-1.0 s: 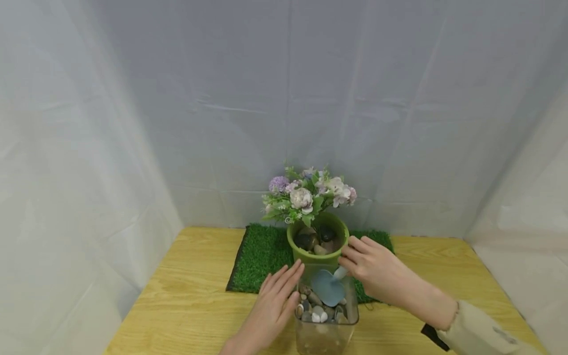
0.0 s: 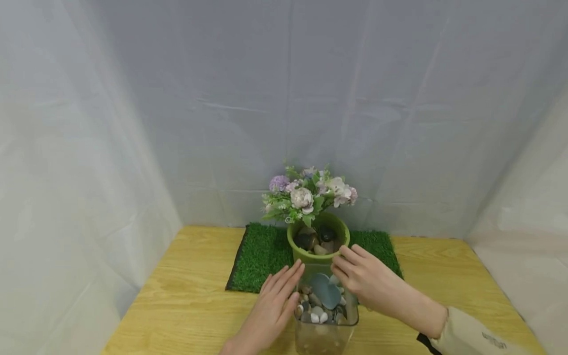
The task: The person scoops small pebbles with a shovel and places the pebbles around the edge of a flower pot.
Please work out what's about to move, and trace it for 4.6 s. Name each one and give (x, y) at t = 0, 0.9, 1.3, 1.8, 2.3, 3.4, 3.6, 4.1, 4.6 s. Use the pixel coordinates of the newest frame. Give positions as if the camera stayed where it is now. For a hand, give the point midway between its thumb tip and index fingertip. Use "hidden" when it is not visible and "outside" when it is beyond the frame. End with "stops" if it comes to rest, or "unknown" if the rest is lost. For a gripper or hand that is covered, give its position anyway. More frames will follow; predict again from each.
small light blue shovel: (330, 286) (337, 283) (330, 290) (335, 285) (334, 281) (335, 282) (339, 281) (348, 283) (348, 284)
large oval beige pebble: (314, 299) (314, 299) (314, 299) (313, 298) (310, 297) (311, 291) (315, 288) (323, 286) (323, 286)
right hand: (331, 267) (340, 266) (335, 274) (339, 268) (342, 263) (348, 268) (353, 269) (364, 275) (363, 276)

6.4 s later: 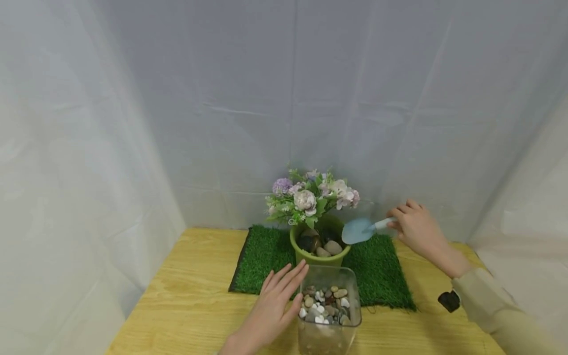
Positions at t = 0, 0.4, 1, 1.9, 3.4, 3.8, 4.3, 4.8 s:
small light blue shovel: (368, 229) (373, 227) (375, 247) (340, 282) (334, 285) (337, 283) (335, 285) (332, 294)
right hand: (377, 220) (386, 223) (390, 243) (342, 263) (342, 269) (345, 266) (345, 275) (342, 281)

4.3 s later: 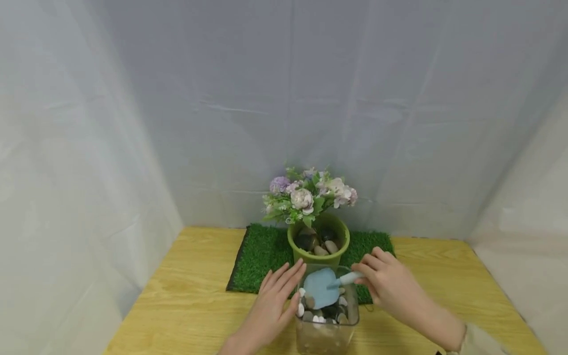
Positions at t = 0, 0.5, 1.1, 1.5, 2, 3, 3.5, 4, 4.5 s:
small light blue shovel: (333, 284) (330, 293) (331, 293) (331, 292) (328, 290) (345, 286) (361, 252) (369, 229) (368, 225)
scoop of brown and white pebbles: (308, 300) (308, 305) (304, 303) (305, 300) (304, 301) (315, 289) (330, 251) (342, 231) (345, 231)
right hand: (342, 274) (340, 280) (339, 276) (341, 278) (338, 274) (360, 276) (377, 246) (379, 226) (375, 218)

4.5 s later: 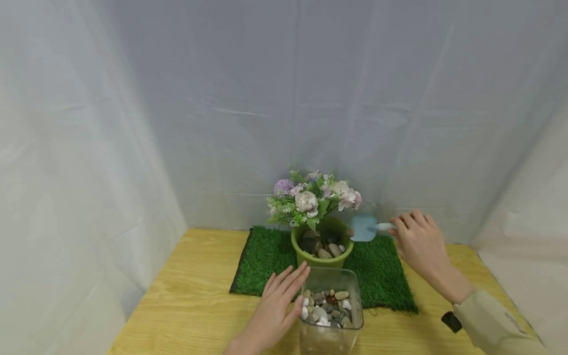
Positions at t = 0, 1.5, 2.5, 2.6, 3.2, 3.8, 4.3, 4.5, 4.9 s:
small light blue shovel: (373, 228) (361, 260) (341, 295) (341, 294) (344, 288) (332, 295) (334, 297) (336, 295) (336, 290)
scoop of brown and white pebbles: (349, 234) hidden (341, 246) stops
right hand: (379, 221) (372, 248) (344, 275) (344, 275) (351, 271) (339, 280) (339, 277) (342, 278) (344, 273)

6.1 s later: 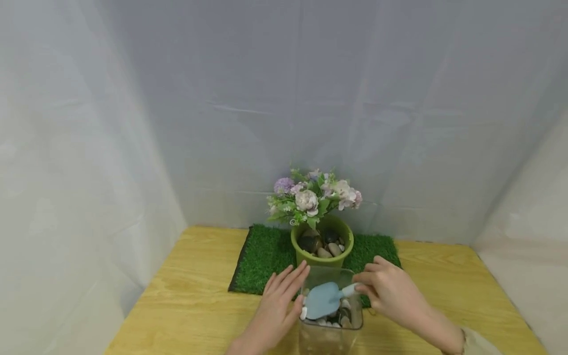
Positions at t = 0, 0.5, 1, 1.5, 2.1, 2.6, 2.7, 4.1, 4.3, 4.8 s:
small light blue shovel: (335, 297) (333, 305) (337, 300) (339, 294) (360, 265) (370, 239) (369, 238) (348, 281) (342, 300) (335, 294)
small white pebble: (304, 313) (304, 318) (305, 305) (309, 294) (330, 258) (345, 234) (344, 232) (326, 247) stops
right hand: (343, 282) (342, 287) (347, 282) (352, 280) (376, 256) (381, 234) (379, 233) (353, 263) (343, 278) (341, 284)

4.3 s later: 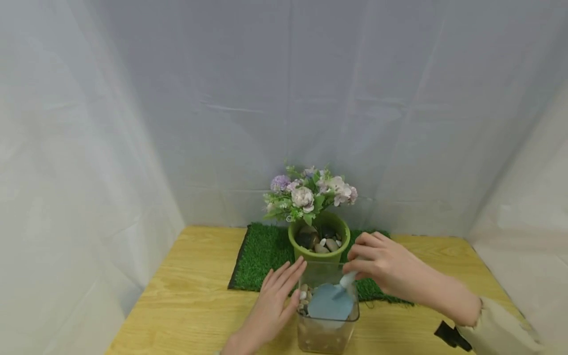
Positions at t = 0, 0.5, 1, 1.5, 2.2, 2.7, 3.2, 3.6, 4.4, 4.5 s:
small light blue shovel: (338, 293) (330, 288) (332, 300) (331, 283) (330, 301) (332, 292) (332, 300) (335, 297) (340, 294) (342, 293)
scoop of small white pebbles: hidden hidden hidden hidden (330, 316) (321, 316) (305, 315) (303, 310) (305, 303) (306, 299)
right hand: (339, 272) (336, 277) (336, 275) (339, 265) (331, 280) (339, 274) (340, 284) (345, 279) (352, 279) (354, 277)

